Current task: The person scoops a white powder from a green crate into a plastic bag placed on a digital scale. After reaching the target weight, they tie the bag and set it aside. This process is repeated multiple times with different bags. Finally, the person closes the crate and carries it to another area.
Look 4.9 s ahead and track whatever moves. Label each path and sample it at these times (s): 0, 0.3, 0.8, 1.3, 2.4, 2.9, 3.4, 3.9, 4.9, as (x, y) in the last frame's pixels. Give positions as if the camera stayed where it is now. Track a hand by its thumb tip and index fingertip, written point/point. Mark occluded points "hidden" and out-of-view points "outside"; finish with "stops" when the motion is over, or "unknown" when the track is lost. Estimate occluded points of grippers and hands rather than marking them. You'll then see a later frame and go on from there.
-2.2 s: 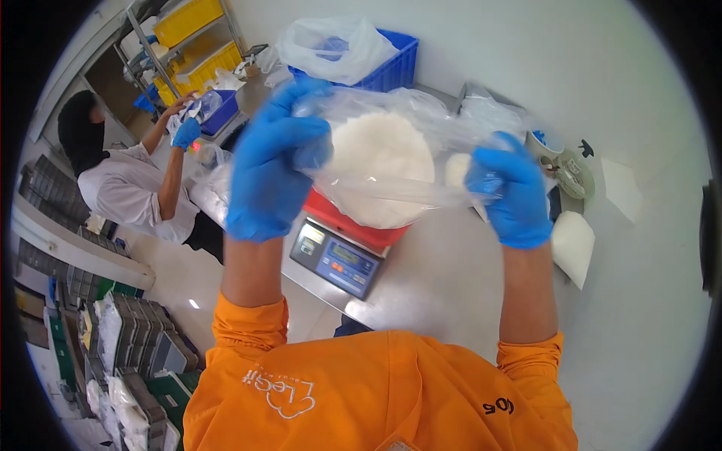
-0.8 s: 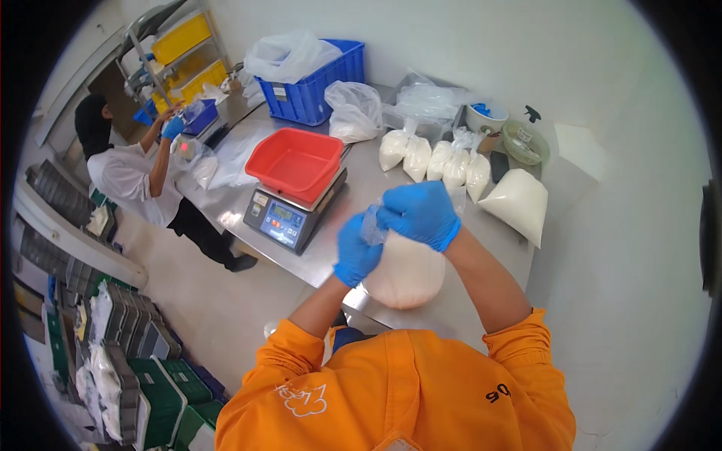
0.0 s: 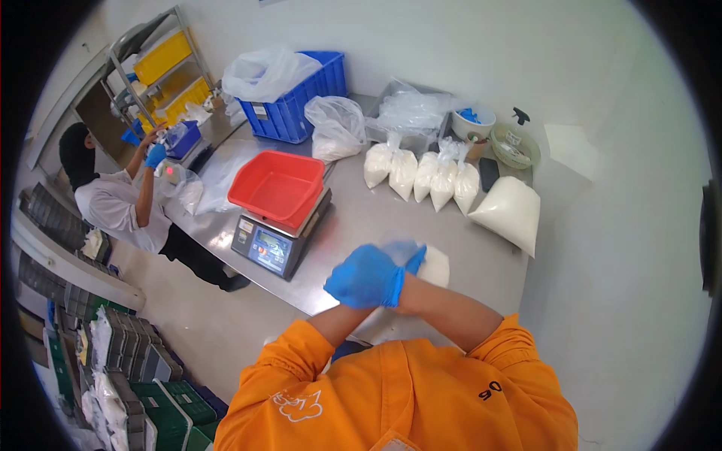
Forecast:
clear plastic bag of white powder: (426, 269) (419, 272) (423, 280) (419, 275) (426, 288) (415, 272) (406, 244) (403, 250) (496, 266)
left hand: (425, 256)/(414, 257) (429, 221)/(427, 217) (436, 242)/(438, 226) (432, 244)/(430, 237) (461, 249)/(465, 246) (402, 215)/(408, 215) (390, 257)/(392, 254) (387, 273)/(385, 281) (373, 215)/(368, 208)
right hand: (333, 291)/(344, 289) (418, 215)/(424, 204) (433, 195)/(433, 192) (462, 236)/(466, 233) (416, 239)/(419, 237) (407, 219)/(410, 217) (391, 264)/(402, 248) (388, 283)/(392, 279) (403, 249)/(409, 230)

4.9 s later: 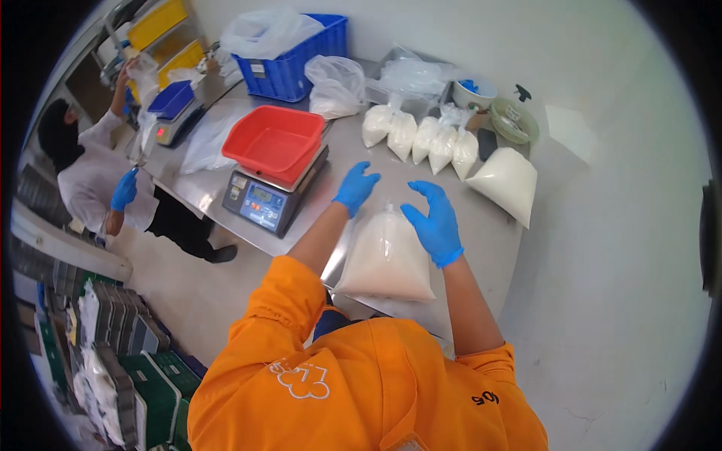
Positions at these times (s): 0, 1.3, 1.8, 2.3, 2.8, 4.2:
left hand: (377, 172)/(372, 166) (406, 240)/(407, 215) (406, 200)/(403, 176) (403, 199)/(404, 175) (411, 194)/(405, 170) outside
right hand: (409, 205)/(416, 187) (424, 245)/(430, 223) (407, 214)/(409, 196) (408, 212)/(408, 193) (408, 210)/(415, 187) (292, 340)/(291, 333)

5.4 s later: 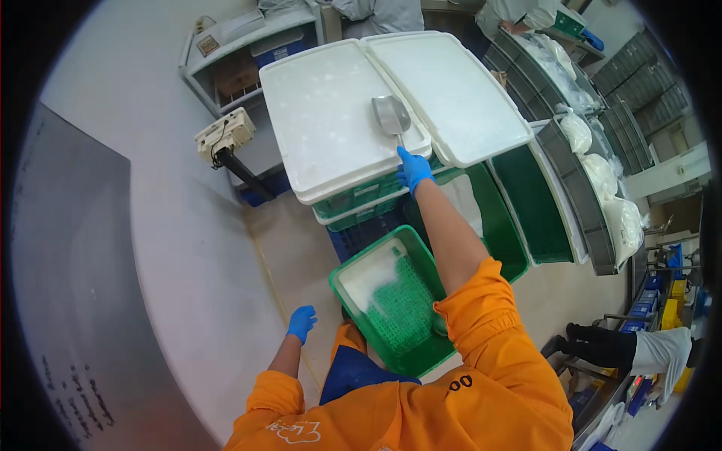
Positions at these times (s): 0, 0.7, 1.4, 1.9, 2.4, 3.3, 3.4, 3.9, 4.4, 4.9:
white crate lid: (338, 115) (347, 113) (386, 49) (463, 79) (449, 92) stops
small metal scoop: (391, 117) (463, 287) (491, 329) (482, 377) (507, 270) (476, 117) stops
large round metal scoop: (440, 324) (440, 324) (440, 324) (440, 324) (440, 324) (440, 324) (440, 324) (449, 324) (413, 314) (404, 258)
left hand: (314, 307)/(315, 306) (297, 165)/(298, 169) (326, 90)/(328, 90) (458, 112)/(454, 119) (374, 245)/(369, 243) (334, 284)/(326, 279) (338, 296)/(327, 289) (351, 316)/(347, 315) (320, 197)/(299, 179) (276, 156)/(278, 155)
right hand: (398, 147)/(401, 157) (461, 331)/(454, 336) (473, 358)/(465, 362) (455, 402)/(447, 404) (494, 312)/(487, 316) (421, 354)/(418, 359) (428, 385)/(430, 389) (462, 334)/(464, 332) (423, 330)/(427, 340) (408, 271)/(416, 278)

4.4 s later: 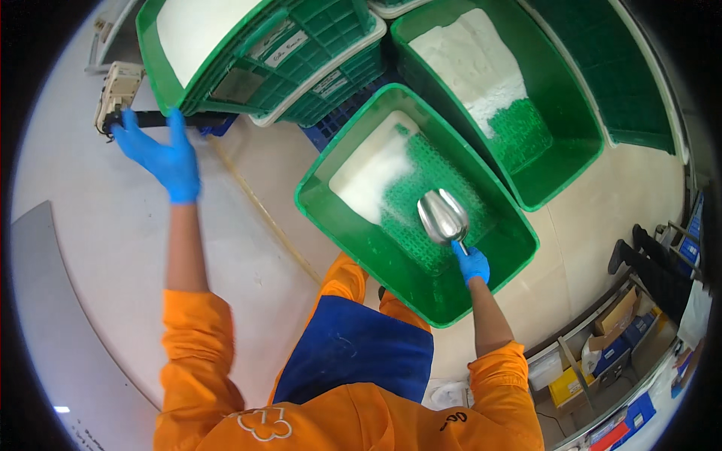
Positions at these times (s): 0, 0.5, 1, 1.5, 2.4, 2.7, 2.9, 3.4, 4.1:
large round metal scoop: (443, 218) (414, 138) (397, 187) (387, 210) outside outside outside outside hidden
left hand: (180, 107)/(129, 108) (148, 89)/(156, 85) (157, 89)/(164, 83) (174, 80)/(173, 75) (195, 88)/(182, 75) (195, 91)/(181, 83) (195, 86)/(181, 76) (184, 95)/(188, 90) (341, 241)/(348, 239)
right hand: (459, 244)/(468, 255) (424, 156)/(440, 163) (403, 186)/(405, 182) (404, 221)/(406, 210) outside unknown

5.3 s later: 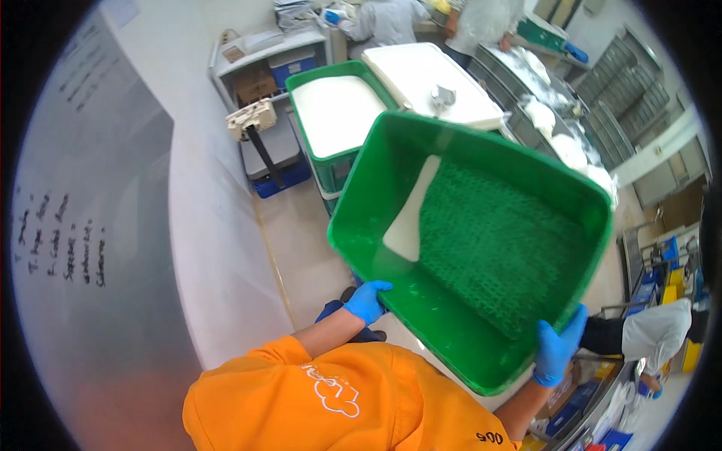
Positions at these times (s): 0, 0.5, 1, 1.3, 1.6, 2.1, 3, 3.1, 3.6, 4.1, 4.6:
nearly empty green crate: (474, 242) (493, 96) (442, 35) (405, 36) (401, 27) (464, 23) (512, 371) (495, 378) (449, 387) (489, 347) (496, 310)
left hand: (390, 286)/(398, 278) (408, 136)/(422, 134) (418, 85)/(428, 88) (413, 71)/(423, 75) (410, 63)/(419, 67) (409, 62)/(421, 67) (480, 317)/(481, 318) (469, 324)/(468, 325) (426, 249)/(424, 249) (381, 287)/(379, 288) (358, 294)/(356, 293)
right hand: (547, 325)/(568, 302) (548, 180)/(578, 133) (384, 58)/(372, 21) (361, 49)/(345, 22) (353, 41)/(338, 12) (403, 60)/(416, 34) (505, 445)/(515, 446) (497, 438)/(503, 440) (460, 396)/(455, 407) (488, 366)/(478, 377) (463, 333)/(461, 334)

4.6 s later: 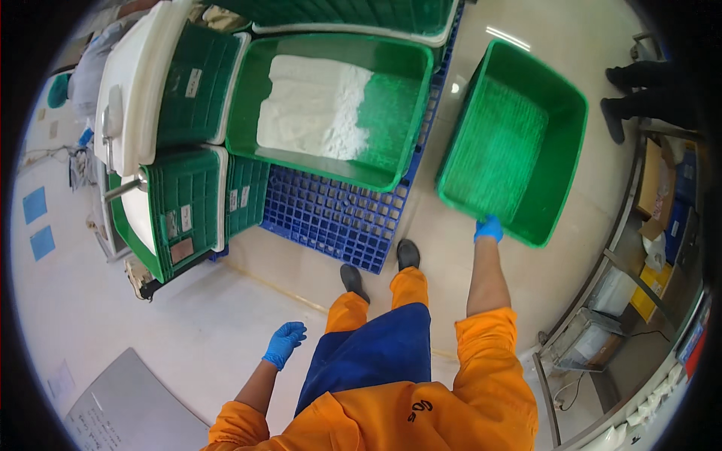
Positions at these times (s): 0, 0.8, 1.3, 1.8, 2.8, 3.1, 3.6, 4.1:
large round metal scoop: (133, 185) (133, 185) (133, 185) (133, 185) (133, 185) (133, 185) (133, 185) (346, 190)
nearly empty green crate: (513, 144) (489, 198) stops
green crate full of white powder: (158, 212) (158, 212) (182, 207) (187, 206) (224, 265) (252, 288) (250, 286) (240, 290)
green crate with white lid: (241, 197) (241, 197) (241, 197) (239, 207) (347, 243) (372, 261) hidden hidden
left hand: (302, 332)/(304, 326) (242, 314)/(242, 309) (192, 255)/(169, 261) (179, 265)/(171, 265) (300, 340)/(287, 337) (340, 361)/(322, 358) (369, 361)/(337, 352) (368, 357)/(331, 343)
right hand: (490, 212)/(492, 211) (373, 221)/(380, 208) (175, 197)/(167, 185) (171, 204)/(163, 191) (307, 257)/(285, 248) (355, 281)/(338, 272) (377, 285)/(363, 273) (333, 268)/(327, 250)

